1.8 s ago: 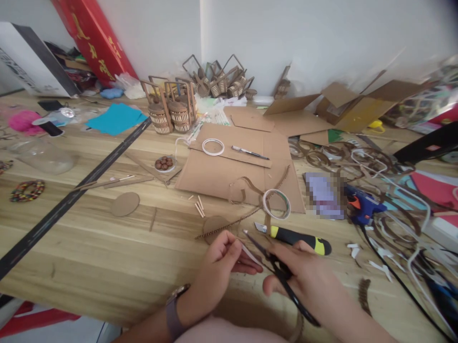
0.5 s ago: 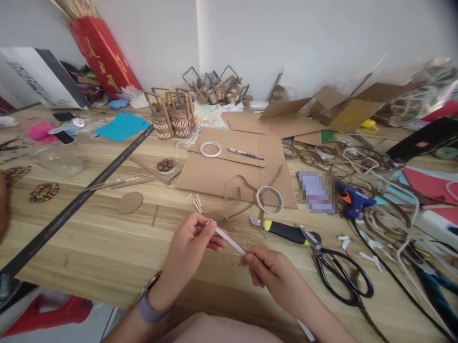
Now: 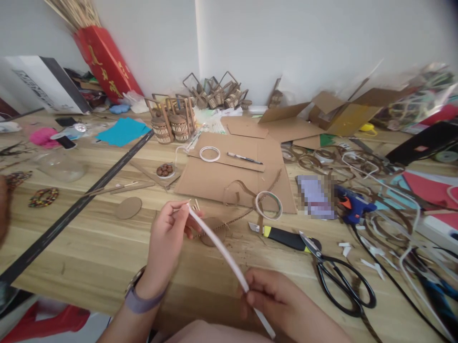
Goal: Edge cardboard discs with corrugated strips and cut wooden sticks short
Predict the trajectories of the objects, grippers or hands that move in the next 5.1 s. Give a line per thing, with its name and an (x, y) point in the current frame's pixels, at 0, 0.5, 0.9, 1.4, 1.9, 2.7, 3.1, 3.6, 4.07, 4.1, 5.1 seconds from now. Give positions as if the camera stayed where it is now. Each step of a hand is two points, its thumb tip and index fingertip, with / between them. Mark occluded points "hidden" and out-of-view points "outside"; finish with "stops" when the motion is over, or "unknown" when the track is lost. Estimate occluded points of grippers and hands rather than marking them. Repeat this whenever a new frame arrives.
tape-lined corrugated strip: (232, 262) (290, 250) (291, 259) (294, 257) (300, 263) (299, 260) (300, 260) (299, 258) (297, 249) (298, 250) (291, 246)
white tape backing: (232, 262) (288, 249) (289, 257) (294, 257) (300, 263) (299, 260) (300, 260) (299, 258) (297, 249) (298, 250) (291, 246)
left hand: (192, 204)/(189, 208) (251, 250)/(257, 254) (241, 243)/(248, 255) (243, 258)/(245, 274) (241, 248)/(241, 258) (240, 252)/(239, 259) (240, 252)/(239, 260) (244, 253)/(239, 262) (246, 250)/(237, 261) (246, 249)/(237, 260) (244, 254)/(242, 265)
right hand: (243, 290)/(242, 300) (261, 238)/(261, 243) (259, 242)/(257, 244) (242, 261)/(237, 258) (246, 253)/(244, 254) (246, 253)/(244, 255) (247, 254)/(243, 253) (249, 255)/(243, 253) (249, 256)/(246, 248) (249, 256)/(246, 249) (251, 253)/(245, 262)

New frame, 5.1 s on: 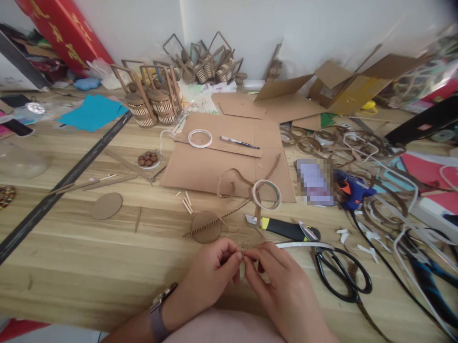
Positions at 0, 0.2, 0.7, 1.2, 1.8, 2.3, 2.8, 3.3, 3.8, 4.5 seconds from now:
right hand: (250, 255)/(243, 264) (249, 255)/(244, 265) (251, 256)/(248, 273) (254, 255)/(251, 274) (253, 259)/(246, 267) (253, 259)/(246, 265) (253, 257)/(246, 267) (253, 258)/(249, 270) (253, 261)/(246, 266) (253, 260)/(245, 266)

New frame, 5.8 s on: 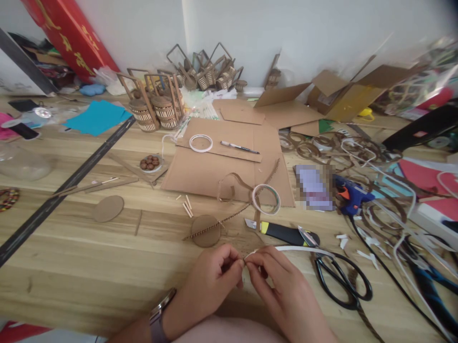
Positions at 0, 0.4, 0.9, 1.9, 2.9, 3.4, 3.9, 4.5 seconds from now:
tape-lined corrugated strip: (296, 248) (297, 248) (297, 250) (292, 248) (291, 246) (279, 250) (284, 252) (298, 265)
white tape backing: (296, 248) (297, 248) (297, 250) (292, 248) (354, 241) hidden hidden hidden
left hand: (241, 262)/(242, 274) (241, 263)/(241, 275) (244, 271)/(244, 277) (238, 266)/(239, 273) (219, 258)/(216, 270) (208, 263)/(199, 275) (209, 268)/(201, 280) (203, 252)/(211, 256)
right hand: (251, 264)/(245, 270) (253, 264)/(249, 275) (254, 262)/(251, 278) (249, 261)/(245, 274) (402, 250)/(386, 257) unknown

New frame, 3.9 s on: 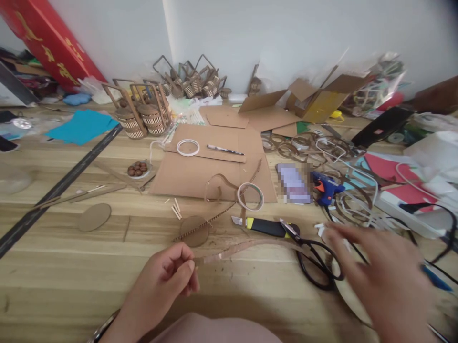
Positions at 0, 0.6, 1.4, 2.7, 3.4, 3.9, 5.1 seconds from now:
tape-lined corrugated strip: (263, 241) (277, 251) (285, 269) (281, 254) (282, 253) (282, 254) (229, 275)
cardboard disc: (194, 231) (194, 231) (196, 215) (212, 258) (209, 253) (211, 254) (228, 261)
long corrugated strip: (208, 222) (208, 222) (211, 198) stops
left hand: (196, 263)/(188, 276) (190, 250)/(200, 254) (202, 220)/(193, 215) (214, 262)/(228, 258) (212, 253)/(221, 250) (215, 255)/(224, 253) (220, 261)/(230, 259)
right hand: (327, 233)/(331, 231) (257, 253)/(251, 252) (245, 264)/(243, 270) (244, 251)/(241, 262) (244, 252)/(242, 264) (243, 253)/(242, 264) (271, 308)/(272, 321)

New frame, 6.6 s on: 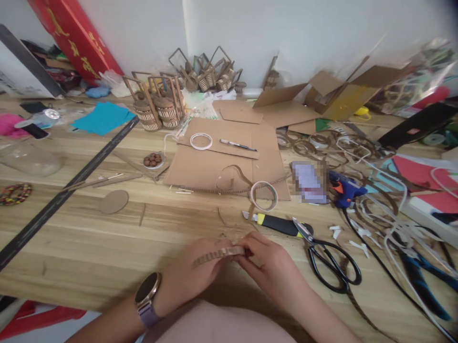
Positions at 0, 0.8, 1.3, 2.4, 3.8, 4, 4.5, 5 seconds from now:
tape-lined corrugated strip: (220, 253) (251, 225) (250, 240) (250, 244) (239, 257) (236, 257) (237, 265) (240, 272)
cardboard disc: (229, 256) (253, 240) (249, 251) (248, 259) (222, 238) (219, 237) (224, 247) (229, 257)
left hand: (227, 254)/(240, 255) (216, 240)/(215, 226) (225, 241)/(231, 239) (228, 252)/(238, 248) (227, 233)/(221, 230) (222, 229)/(216, 229) (229, 241)/(224, 239) (233, 253)/(231, 253)
right hand: (241, 253)/(237, 258) (261, 242)/(259, 245) (245, 245)/(247, 249) (243, 250)/(251, 259) (273, 245)/(269, 241) (275, 251)/(272, 245) (275, 251)/(272, 246) (269, 254)/(268, 249)

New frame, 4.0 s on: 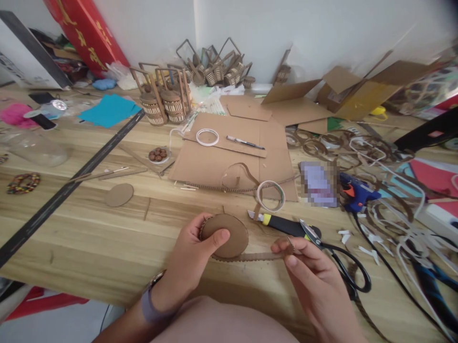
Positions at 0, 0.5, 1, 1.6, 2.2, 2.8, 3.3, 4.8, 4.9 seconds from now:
tape-lined corrugated strip: (242, 257) (244, 266) (247, 274) (248, 277) (244, 259) (241, 261) (234, 269) (223, 273) (221, 268)
cardboard disc: (225, 236) (231, 247) (235, 257) (239, 264) (243, 271) (241, 273) (237, 280) (223, 247) (221, 242)
left hand: (229, 229)/(222, 228) (236, 242)/(230, 239) (240, 254)/(237, 253) (242, 264)/(239, 268) (240, 268)/(240, 273) (241, 273)/(245, 276) (242, 279)/(244, 284) (216, 216)/(236, 225) (210, 211)/(232, 217)
right hand: (284, 254)/(280, 247) (284, 254)/(280, 249) (279, 257)/(277, 252) (268, 262)/(268, 255) (262, 269)/(259, 265) (259, 268)/(255, 248) (256, 271)/(245, 273) (258, 241)/(242, 228) (258, 245)/(243, 224)

